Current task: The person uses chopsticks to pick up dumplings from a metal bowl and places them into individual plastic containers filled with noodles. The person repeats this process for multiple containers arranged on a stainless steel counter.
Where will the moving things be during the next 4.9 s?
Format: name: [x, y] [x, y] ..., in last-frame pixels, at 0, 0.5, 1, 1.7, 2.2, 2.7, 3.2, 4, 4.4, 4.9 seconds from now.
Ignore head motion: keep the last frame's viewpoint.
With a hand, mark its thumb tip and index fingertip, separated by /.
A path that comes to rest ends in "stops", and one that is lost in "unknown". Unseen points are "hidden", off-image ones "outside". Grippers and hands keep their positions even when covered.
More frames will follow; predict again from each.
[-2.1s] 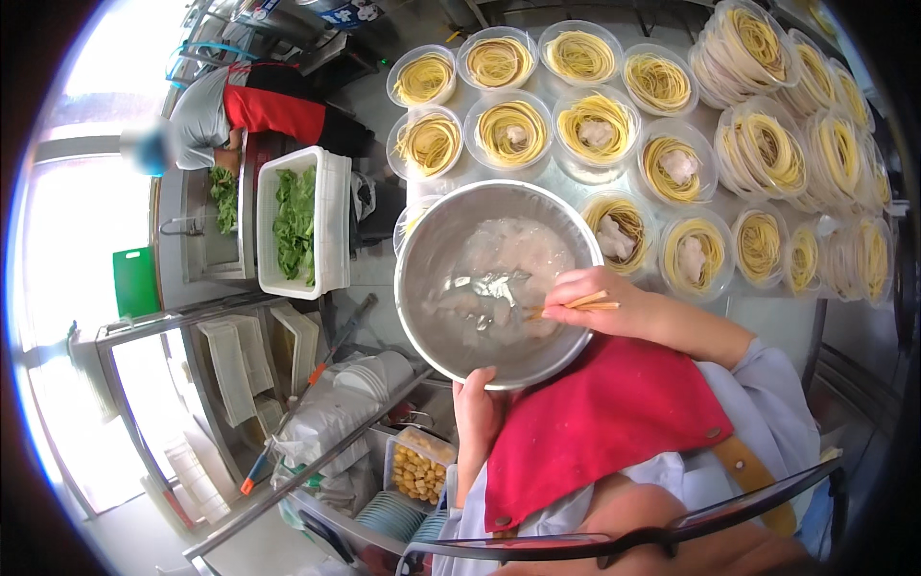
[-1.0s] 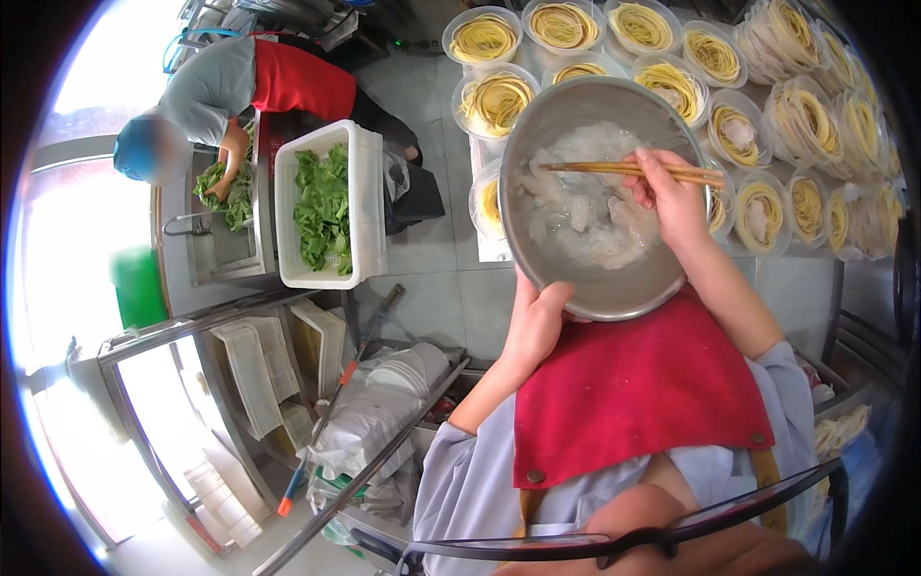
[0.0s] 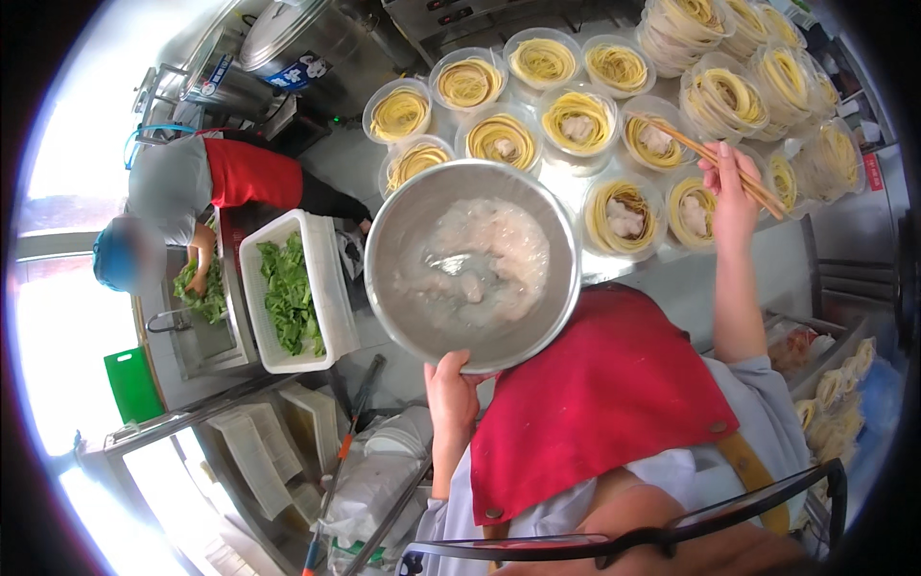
metal bowl: [472, 266] [503, 249] [507, 250] [507, 251] [517, 254] [522, 258] [529, 262] [536, 263] [517, 273] [417, 336]
pair of wooden chopsticks: [718, 161] [600, 244] [589, 252] [605, 217] [595, 236] [603, 220] [574, 234] [558, 208] [540, 212] [566, 128]
pale dumpling piece: hidden hidden hidden hidden hidden hidden hidden [466, 218] [453, 243] [509, 144]
left hand: [464, 353]/[465, 328] [491, 338]/[489, 318] [494, 340]/[487, 318] [497, 341]/[485, 312] [500, 342]/[496, 318] [503, 346]/[499, 322] [510, 350]/[499, 323] [516, 355]/[496, 320] [501, 357]/[496, 335] [435, 409]/[438, 399]
right hand: [716, 152]/[703, 151] [577, 244]/[578, 240] [564, 246]/[570, 245] [588, 215]/[590, 211] [576, 227]/[577, 226] [585, 214]/[588, 207] [571, 217]/[564, 225] [572, 189]/[556, 200] [574, 180]/[557, 199] [564, 110]/[555, 120]

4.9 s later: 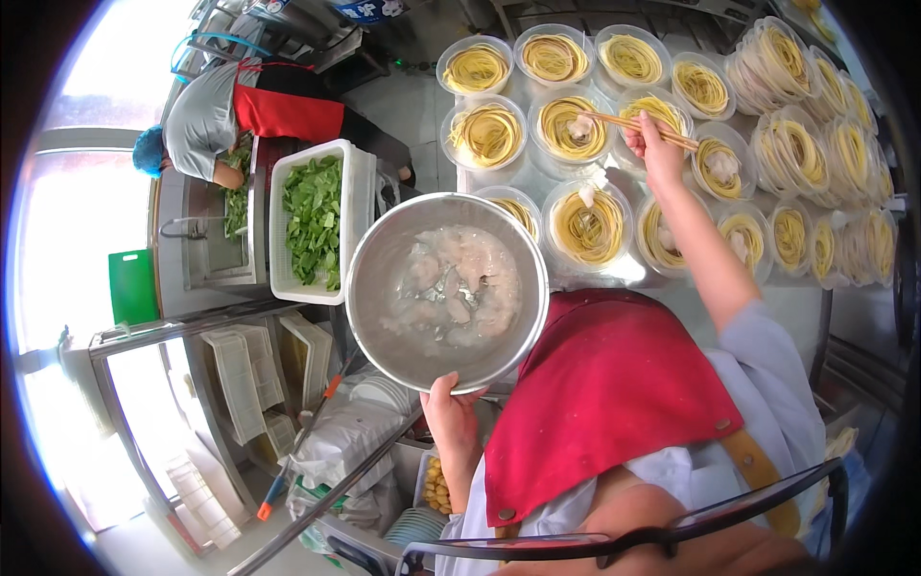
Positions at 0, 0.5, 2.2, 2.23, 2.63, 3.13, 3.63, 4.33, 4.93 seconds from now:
metal bowl: [448, 294] [476, 272] [534, 243] [537, 243] [541, 245] [544, 246] [548, 242] [551, 246] [558, 248]
pair of wooden chopsticks: [640, 128] [628, 220] [617, 254] [618, 253] [627, 246] [632, 246] [590, 197] [585, 255] [590, 250]
left hand: [449, 372]/[453, 362] [464, 351]/[466, 340] [510, 333]/[505, 308] [511, 333]/[506, 309] [515, 333]/[510, 308] [519, 334]/[520, 310] [520, 330]/[512, 303] [522, 335]/[525, 308] [525, 334]/[523, 308]
right hand: [643, 111]/[631, 118] [621, 209]/[624, 210] [593, 248]/[593, 245] [597, 242]/[596, 239] [606, 236]/[606, 229] [607, 237]/[611, 231] [612, 181]/[593, 189] [571, 257]/[570, 243] [580, 250]/[580, 241]

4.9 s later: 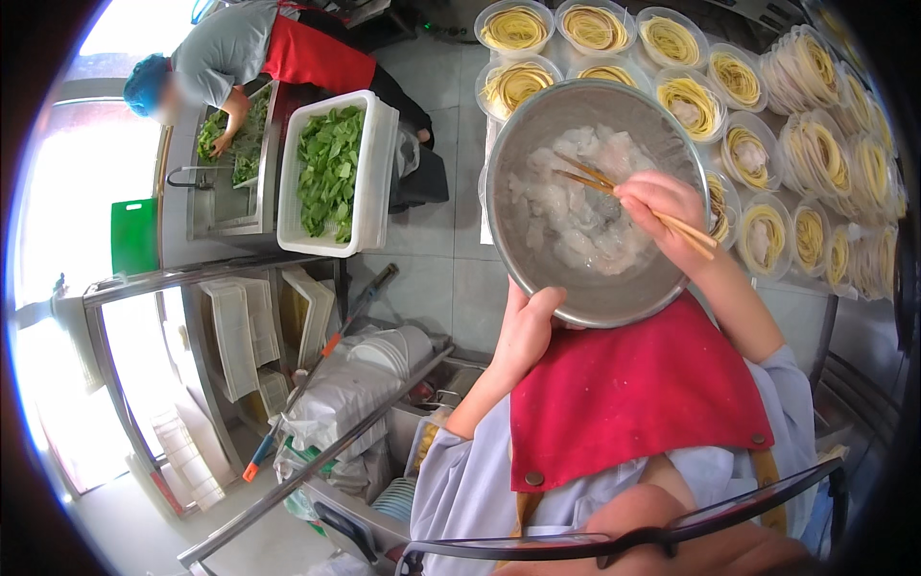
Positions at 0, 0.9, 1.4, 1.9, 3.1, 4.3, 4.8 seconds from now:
metal bowl: [597, 203] [598, 204] [532, 216] [433, 252] [565, 219] [569, 227] [575, 215]
pair of wooden chopsticks: [636, 204] [627, 164] [642, 138] [681, 183] [608, 189] [629, 188] [595, 169]
pale dumpling piece: hidden [530, 154] [550, 135] [611, 182] hidden hidden hidden
left hand: [556, 289]/[554, 263] [558, 292]/[540, 255] [511, 304]/[514, 284] [438, 334]/[439, 321] [541, 313]/[534, 289] [546, 319]/[543, 294] [551, 308]/[541, 281]
right hand: [625, 203]/[626, 194] [650, 145]/[628, 154] [678, 120]/[658, 128] [688, 171]/[679, 178] [588, 193]/[584, 182] [611, 176]/[606, 176] [615, 147]/[595, 160]

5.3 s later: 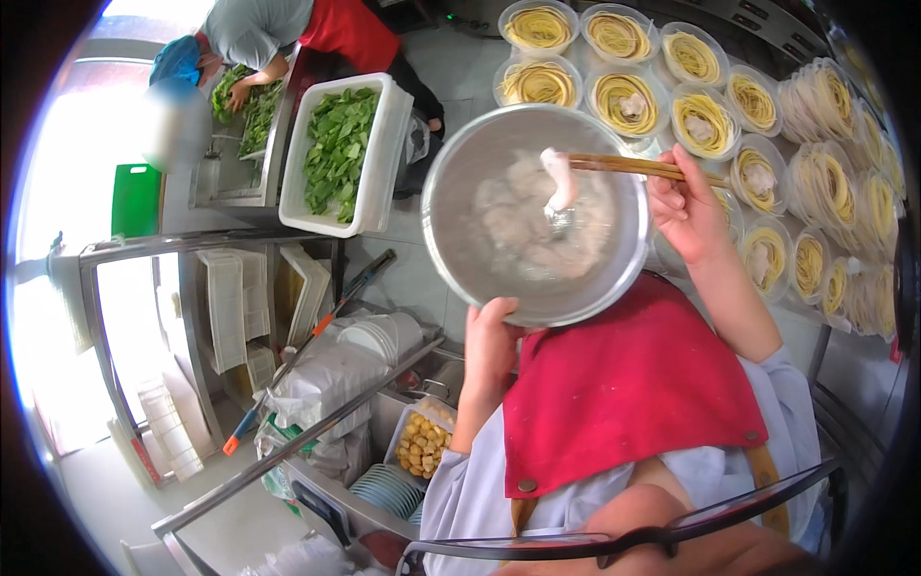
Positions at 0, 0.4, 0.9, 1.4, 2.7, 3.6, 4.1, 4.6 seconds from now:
metal bowl: [535, 215] [423, 244] [486, 220] [558, 209] [571, 211] [576, 216] [573, 210] [563, 196]
pair of wooden chopsticks: [639, 167] [711, 187] [700, 193] [648, 194] [650, 175] [684, 200] [688, 194] [652, 201]
pale dumpling piece: [557, 180] [653, 173] [638, 193] hidden hidden hidden hidden hidden
left hand: [510, 299]/[517, 280] [427, 323]/[430, 312] [469, 308]/[477, 298] [525, 301]/[523, 280] [536, 304]/[530, 280] [537, 305]/[537, 285] [529, 292]/[534, 275] [511, 265]/[518, 247]
right hand: [682, 152]/[664, 162] [745, 186]/[729, 189] [715, 190]/[699, 186] [630, 185]/[633, 175] [638, 171]/[634, 167] [671, 185]/[671, 182] [670, 183]/[673, 180] [638, 192]/[643, 188]

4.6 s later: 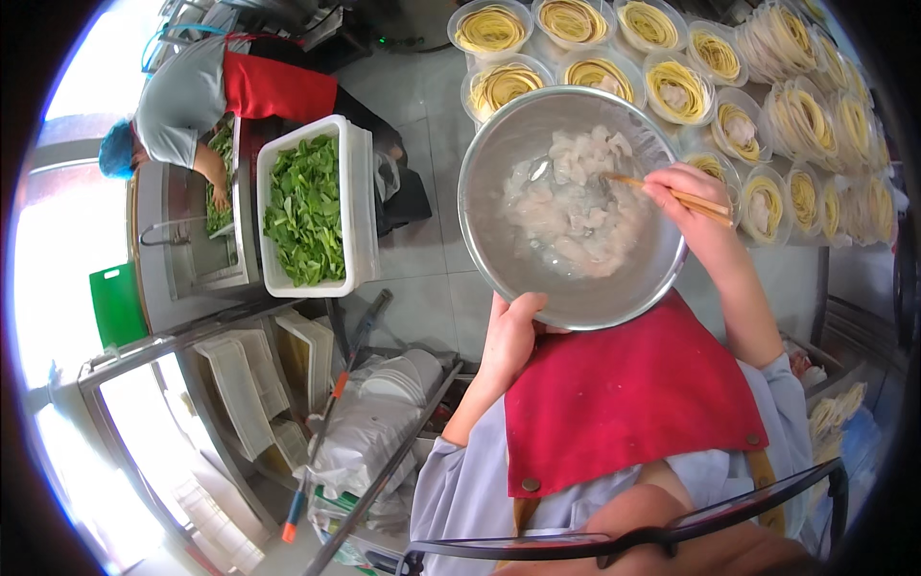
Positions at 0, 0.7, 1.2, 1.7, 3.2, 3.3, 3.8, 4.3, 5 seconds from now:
metal bowl: [573, 207] [577, 215] [574, 202] [581, 214] [529, 252] [538, 248] [549, 242] [547, 241] [555, 243]
pair of wooden chopsticks: [669, 194] [631, 211] [590, 195] [598, 205] [628, 230] [595, 243] [601, 258] [618, 202] [613, 221]
left hand: [540, 295]/[539, 272] [532, 289]/[530, 264] [548, 292]/[534, 262] [567, 308]/[546, 279] [542, 350]/[531, 327] [548, 347]/[537, 323] [556, 338]/[542, 312] [558, 337]/[540, 312] [562, 338]/[557, 310]
right hand: [654, 189]/[656, 183] [613, 207]/[619, 203] [589, 181]/[578, 189] [601, 181]/[589, 200] [613, 233]/[610, 228] [580, 249]/[578, 242] [581, 263]/[579, 262] [589, 207]/[590, 205] [583, 241]/[581, 236]

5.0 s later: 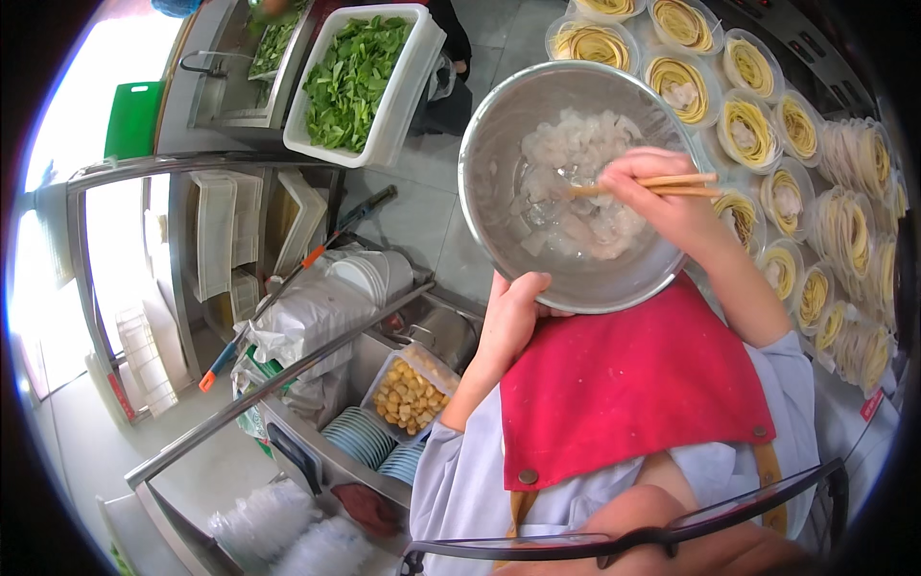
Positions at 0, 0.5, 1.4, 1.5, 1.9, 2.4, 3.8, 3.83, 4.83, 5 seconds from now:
metal bowl: [577, 186] [581, 191] [581, 198] [581, 197] [577, 194] [451, 226] [533, 202] [535, 201] [463, 234] [489, 217]
pair of wooden chopsticks: [642, 186] [642, 225] [618, 244] [606, 236] [596, 200] [661, 131] [574, 212] [569, 212] [652, 137] [627, 213]
pale dumpling piece: hidden hidden [535, 248] [522, 250] [505, 244] [577, 137] hidden hidden [554, 156] hidden
pale dumpling piece: hidden hidden hidden hidden hidden hidden [504, 280] [499, 278] [557, 147] hidden
left hand: [545, 275]/[551, 250] [544, 279]/[549, 255] [541, 285]/[546, 258] [542, 286]/[539, 253] [540, 281]/[529, 247] [449, 313]/[459, 300] [516, 296]/[508, 260] [517, 296]/[507, 259] [463, 319]/[471, 309] [482, 308]/[485, 288]
right hand: [606, 188]/[606, 185] [619, 224]/[619, 219] [602, 238]/[600, 236] [593, 228]/[590, 231] [624, 163]/[608, 185] [660, 118]/[647, 124] [568, 188]/[567, 208] [567, 185]/[566, 206] [643, 130]/[633, 130] [610, 212]/[608, 208]

